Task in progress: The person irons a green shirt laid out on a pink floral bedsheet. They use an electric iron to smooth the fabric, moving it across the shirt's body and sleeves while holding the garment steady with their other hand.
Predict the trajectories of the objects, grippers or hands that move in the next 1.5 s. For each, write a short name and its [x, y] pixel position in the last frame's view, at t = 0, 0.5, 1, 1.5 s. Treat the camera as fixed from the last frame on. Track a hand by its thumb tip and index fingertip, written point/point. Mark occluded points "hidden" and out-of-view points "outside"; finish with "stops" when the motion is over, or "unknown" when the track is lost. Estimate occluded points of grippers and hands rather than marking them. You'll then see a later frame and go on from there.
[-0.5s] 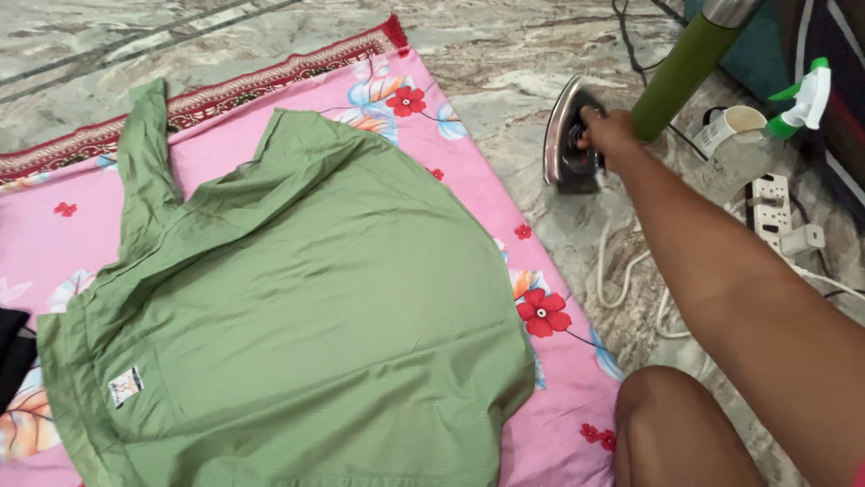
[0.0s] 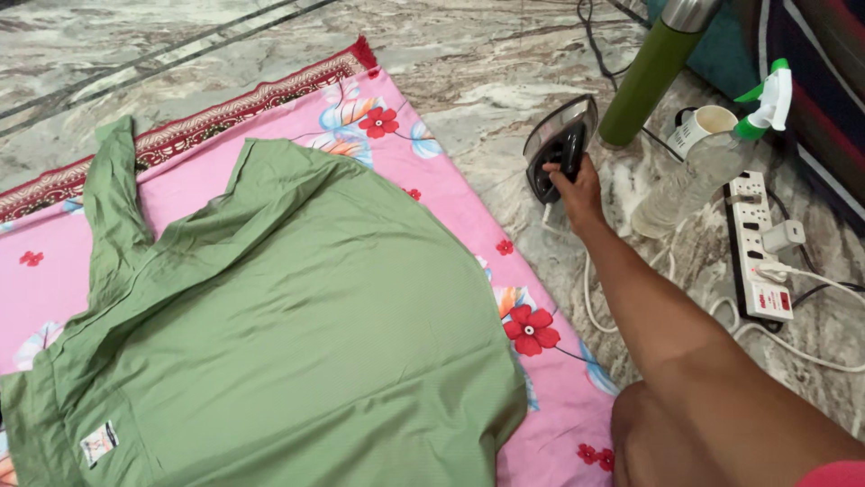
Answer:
black electric iron: [560, 149] [536, 177] hidden hidden
green shirt: [284, 352] [284, 352] [300, 320] [298, 333]
right hand: [552, 176]/[559, 158] [527, 197]/[541, 187] [353, 426]/[344, 415] outside/[175, 470]

